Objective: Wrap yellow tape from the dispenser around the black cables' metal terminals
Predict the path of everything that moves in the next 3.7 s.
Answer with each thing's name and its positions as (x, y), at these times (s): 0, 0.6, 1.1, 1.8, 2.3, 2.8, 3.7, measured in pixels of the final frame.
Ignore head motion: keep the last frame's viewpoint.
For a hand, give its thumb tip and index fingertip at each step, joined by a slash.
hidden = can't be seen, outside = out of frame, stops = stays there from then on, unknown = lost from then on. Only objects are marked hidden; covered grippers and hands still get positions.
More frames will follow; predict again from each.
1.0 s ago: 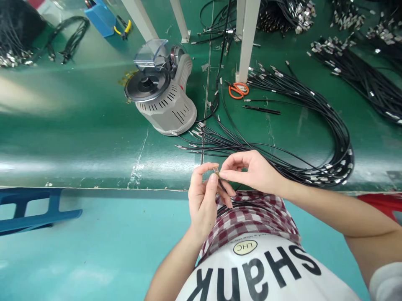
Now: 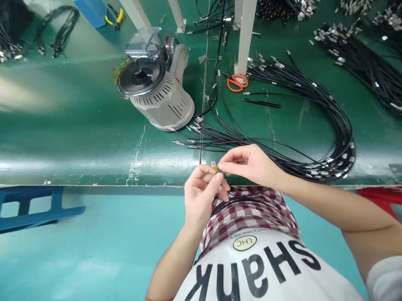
black cable with metal terminals: (220, 179) (218, 180) (218, 180) (220, 185) (213, 172) (246, 204) hidden
black cable with metal terminals: hidden hidden hidden hidden hidden (217, 153) (198, 175)
piece of yellow tape: (215, 168) (215, 171) (214, 169) (213, 173) (195, 165) hidden hidden
left hand: (218, 173)/(217, 176) (217, 173)/(217, 176) (220, 176)/(218, 176) (217, 178)/(217, 181) (202, 193)/(205, 186) (240, 211)/(242, 210) (191, 168)/(202, 167)
right hand: (219, 171)/(218, 170) (213, 170)/(212, 168) (216, 171)/(216, 171) (214, 172)/(213, 173) (222, 153)/(223, 155) (223, 156)/(219, 159) (114, 77)/(137, 104)

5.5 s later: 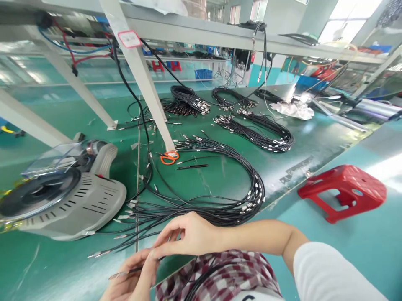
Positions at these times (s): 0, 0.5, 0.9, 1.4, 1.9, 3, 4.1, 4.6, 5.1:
black cable with metal terminals: hidden (136, 274) (137, 274) (154, 271) stops
piece of yellow tape: hidden hidden (151, 256) (151, 265) (152, 261) stops
right hand: (155, 266)/(155, 249) (159, 259)/(159, 249) (154, 255)/(157, 255) (152, 273)/(156, 261) (155, 267)/(158, 261) (157, 261)/(161, 259) (153, 267)/(159, 261) (153, 266)/(159, 261) (156, 266)/(159, 261)

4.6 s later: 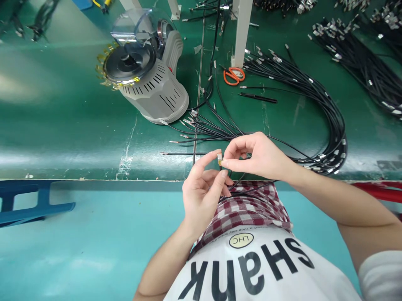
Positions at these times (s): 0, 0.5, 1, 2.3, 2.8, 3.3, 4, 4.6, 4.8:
black cable with metal terminals: (222, 170) (222, 170) (220, 175) (219, 176) (219, 176) (204, 173) hidden hidden hidden
black cable with metal terminals: (180, 154) (180, 154) (180, 154) (180, 154) (180, 154) (176, 154) (159, 160) (158, 163) (156, 165)
piece of yellow tape: (220, 163) (221, 163) (219, 162) (214, 163) (213, 163) (190, 168) hidden hidden hidden
piece of yellow tape: hidden hidden hidden hidden hidden hidden hidden (112, 73) (116, 80)
left hand: (228, 173)/(219, 152) (228, 173)/(219, 153) (219, 164)/(220, 158) (219, 169)/(219, 169) (219, 170)/(216, 172) (203, 169)/(201, 169) (161, 191)/(152, 182) (164, 160)/(181, 158) (163, 162)/(179, 161)
right hand: (223, 166)/(226, 166) (225, 168)/(226, 166) (222, 165)/(225, 166) (216, 161)/(215, 161) (214, 165)/(214, 162) (211, 152)/(208, 156) (208, 178)/(216, 176) (102, 62)/(134, 90) (110, 75)/(126, 87)

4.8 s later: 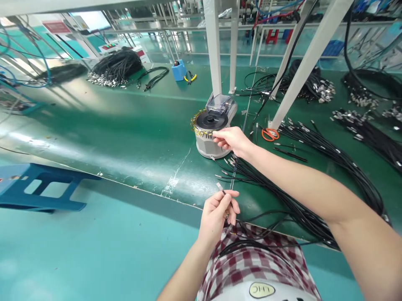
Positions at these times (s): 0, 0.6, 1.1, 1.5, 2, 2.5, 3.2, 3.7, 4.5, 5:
black cable with metal terminals: (225, 195) (232, 201) (243, 204) (247, 205) (263, 213) (264, 214) (264, 214) (262, 212) (264, 214) (266, 216)
piece of yellow tape: (212, 135) (248, 194) (261, 204) (260, 203) (264, 207) (264, 207) (265, 206) (269, 209) stops
left hand: (231, 194)/(238, 196) (239, 197)/(240, 194) (257, 204)/(253, 208) (255, 204)/(253, 203) (268, 214)/(258, 192) stops
right hand: (211, 132)/(214, 138) (250, 187)/(251, 198) (271, 191)/(259, 198) (262, 204)/(260, 206) (265, 208)/(265, 208) (265, 208)/(267, 209) (266, 207)/(266, 208) (269, 211)/(270, 211) (267, 214)/(270, 211) (267, 210)/(270, 211)

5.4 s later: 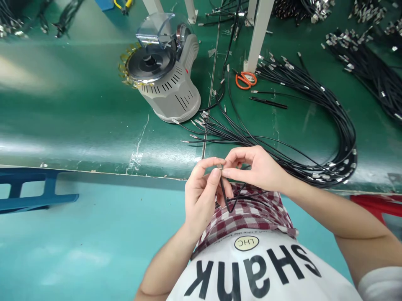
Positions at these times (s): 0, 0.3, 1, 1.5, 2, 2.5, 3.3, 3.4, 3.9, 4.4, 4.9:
black cable with metal terminals: (222, 183) (222, 184) (225, 185) (224, 182) (221, 186) (210, 191) hidden hidden hidden hidden hidden
black cable with metal terminals: hidden hidden hidden hidden hidden hidden (203, 149) (205, 148) (213, 145) (199, 169) (185, 162)
piece of yellow tape: (221, 171) (222, 170) (222, 169) (222, 169) (220, 168) (210, 173) hidden hidden hidden hidden hidden
left hand: (220, 171)/(224, 164) (220, 172)/(219, 163) (226, 174)/(224, 178) (227, 176)/(222, 176) (225, 175)/(220, 178) (213, 176)/(218, 184) (193, 160)/(197, 151) (194, 148)/(201, 144) (181, 155)/(180, 156) (203, 162)/(211, 165) (184, 155)/(191, 160)
right hand: (223, 176)/(226, 173) (226, 172)/(226, 172) (224, 172)/(223, 168) (225, 171)/(227, 171) (224, 167)/(218, 168) (212, 168)/(211, 169) (214, 149)/(215, 149) (215, 149)/(215, 147) (219, 144)/(221, 146) (202, 146)/(201, 150) (147, 82)/(160, 93)

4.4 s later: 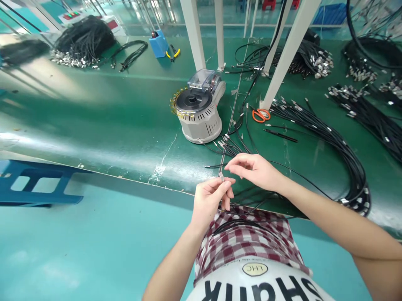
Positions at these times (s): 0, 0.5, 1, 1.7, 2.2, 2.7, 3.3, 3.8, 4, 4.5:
black cable with metal terminals: (225, 187) (210, 180) (210, 182) (235, 195) (235, 187) (243, 194) (244, 195) stops
piece of yellow tape: hidden hidden (177, 128) (244, 184) (247, 185) (242, 188) stops
left hand: (230, 182)/(234, 185) (212, 174)/(214, 178) (211, 177)/(213, 180) (243, 191)/(238, 193) (239, 187)/(234, 180) (246, 194)/(238, 177) (246, 196)/(242, 177) (247, 196)/(243, 177) (248, 195)/(242, 178) (247, 195)/(238, 183)
right hand: (230, 168)/(227, 171) (198, 119)/(202, 125) (178, 126)/(183, 134) (242, 177)/(250, 192) (248, 184)/(246, 186) (243, 190)/(244, 189) (244, 191)/(245, 190) (244, 191)/(246, 190) (244, 192)/(247, 191) (246, 189)/(244, 191)

